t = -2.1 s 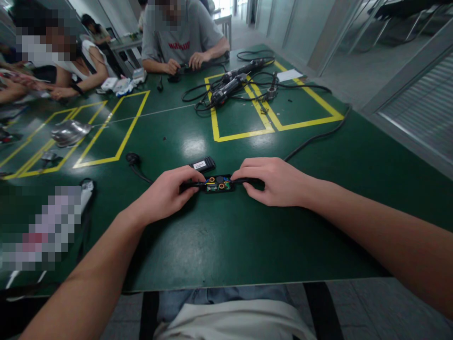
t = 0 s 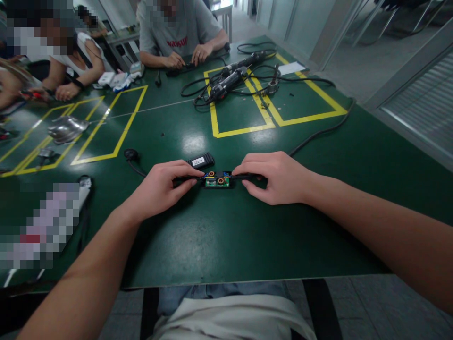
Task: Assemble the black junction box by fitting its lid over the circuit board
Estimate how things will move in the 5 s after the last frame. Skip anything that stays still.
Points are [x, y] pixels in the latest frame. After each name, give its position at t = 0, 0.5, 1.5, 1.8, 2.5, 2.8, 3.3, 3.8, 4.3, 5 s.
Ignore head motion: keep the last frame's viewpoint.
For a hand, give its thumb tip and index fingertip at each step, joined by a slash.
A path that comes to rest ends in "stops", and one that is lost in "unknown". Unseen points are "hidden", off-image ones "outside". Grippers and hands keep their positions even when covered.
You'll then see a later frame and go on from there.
black lid with white label: [201, 161] [201, 161] [211, 161] [217, 175] [218, 170] [204, 164] [204, 163] [204, 163] [204, 162] [213, 167]
left hand: [198, 181]/[205, 178] [201, 181]/[208, 180] [204, 171]/[206, 156] [210, 183]/[218, 173] [210, 179]/[217, 168] [196, 170]/[203, 165] [199, 181]/[205, 181] [200, 180]/[206, 178] [195, 166]/[204, 160] [203, 176]/[212, 166]
right hand: [244, 182]/[232, 179] [233, 188]/[221, 170] [234, 186]/[228, 158] [232, 188]/[222, 150] [232, 183]/[230, 172] [238, 180]/[232, 174] [238, 178]/[230, 178] [239, 176]/[229, 175] [237, 177]/[230, 179] [241, 181]/[234, 167]

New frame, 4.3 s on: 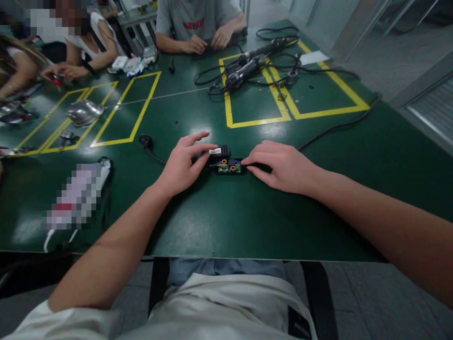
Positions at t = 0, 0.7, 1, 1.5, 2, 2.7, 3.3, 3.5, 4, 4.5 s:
black lid with white label: [217, 151] [226, 155] [230, 164] [231, 163] [230, 163] [214, 150] stops
left hand: [207, 154]/[216, 149] [216, 163]/[225, 154] [221, 172]/[230, 163] [222, 171]/[230, 162] [222, 172]/[231, 161] [211, 166]/[214, 159] [209, 167]/[216, 165] [210, 167]/[216, 164] [210, 168]/[216, 166] [207, 156]/[213, 149]
right hand: [249, 167]/[240, 169] [252, 172]/[246, 157] [251, 172]/[243, 158] [249, 170]/[240, 160] [249, 170]/[240, 160] [250, 169]/[241, 168] stops

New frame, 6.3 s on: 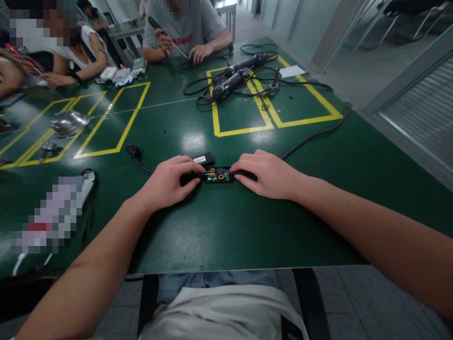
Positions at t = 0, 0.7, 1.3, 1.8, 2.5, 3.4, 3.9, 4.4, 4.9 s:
black lid with white label: [202, 160] [202, 160] [200, 163] [195, 158] [216, 172] [209, 164] [204, 162] stops
left hand: [198, 179]/[203, 175] [198, 176]/[207, 175] [200, 166]/[204, 163] [194, 164]/[195, 158] [211, 180]/[218, 167] [206, 170]/[211, 162] [198, 169]/[202, 165] [199, 178]/[207, 177] [200, 178]/[206, 176]
right hand: [236, 176]/[230, 175] [238, 176]/[230, 175] [239, 176]/[228, 168] [239, 176]/[226, 165] [237, 180]/[225, 161] [236, 181]/[225, 159] [238, 176]/[232, 174] stops

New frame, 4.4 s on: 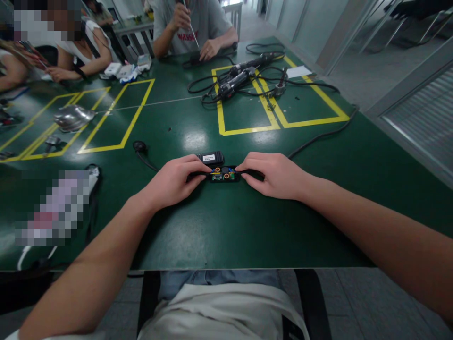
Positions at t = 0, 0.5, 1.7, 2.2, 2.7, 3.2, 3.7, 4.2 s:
black lid with white label: [210, 159] [210, 159] [224, 170] [225, 169] [207, 160] stops
left hand: [204, 176]/[211, 175] [205, 177]/[210, 175] [217, 176]/[229, 166] [216, 177]/[227, 167] [205, 169]/[208, 167] [202, 174]/[211, 171] [204, 177]/[211, 175] [207, 174]/[211, 175]
right hand: [243, 176]/[236, 175] [243, 174]/[236, 175] [245, 177]/[236, 163] [245, 176]/[238, 167] [243, 175]/[237, 174] stops

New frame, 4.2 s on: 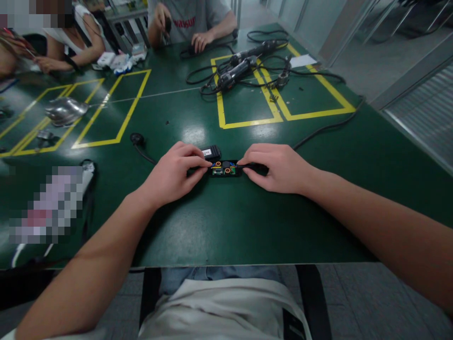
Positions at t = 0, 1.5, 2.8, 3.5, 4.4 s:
black lid with white label: [207, 153] [221, 157] [225, 165] [224, 166] [210, 154]
left hand: [206, 169]/[210, 170] [217, 170]/[226, 155] [220, 172]/[227, 161] [221, 174]/[225, 162] [208, 173]/[217, 166]
right hand: [244, 169]/[238, 170] [239, 179]/[231, 152] [239, 174]/[232, 162] [239, 175]/[233, 162] [244, 171]/[236, 169]

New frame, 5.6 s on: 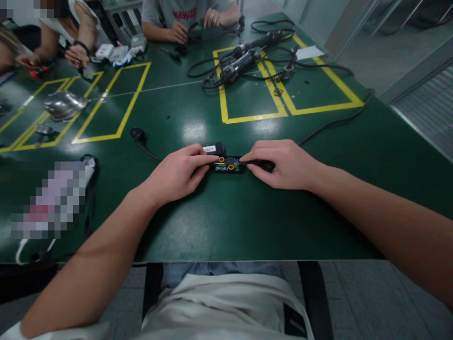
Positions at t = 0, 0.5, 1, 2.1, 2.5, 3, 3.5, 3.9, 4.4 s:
black lid with white label: [212, 149] [206, 148] [204, 147] [223, 162] [224, 162] [226, 159] [226, 161] [213, 140] [208, 144]
left hand: [208, 167]/[220, 162] [204, 155]/[205, 150] [198, 155]/[201, 147] [214, 169]/[221, 154] [215, 170]/[221, 157] [218, 168]/[225, 156] [216, 169]/[227, 159] [205, 152]/[209, 141] [208, 168]/[213, 164]

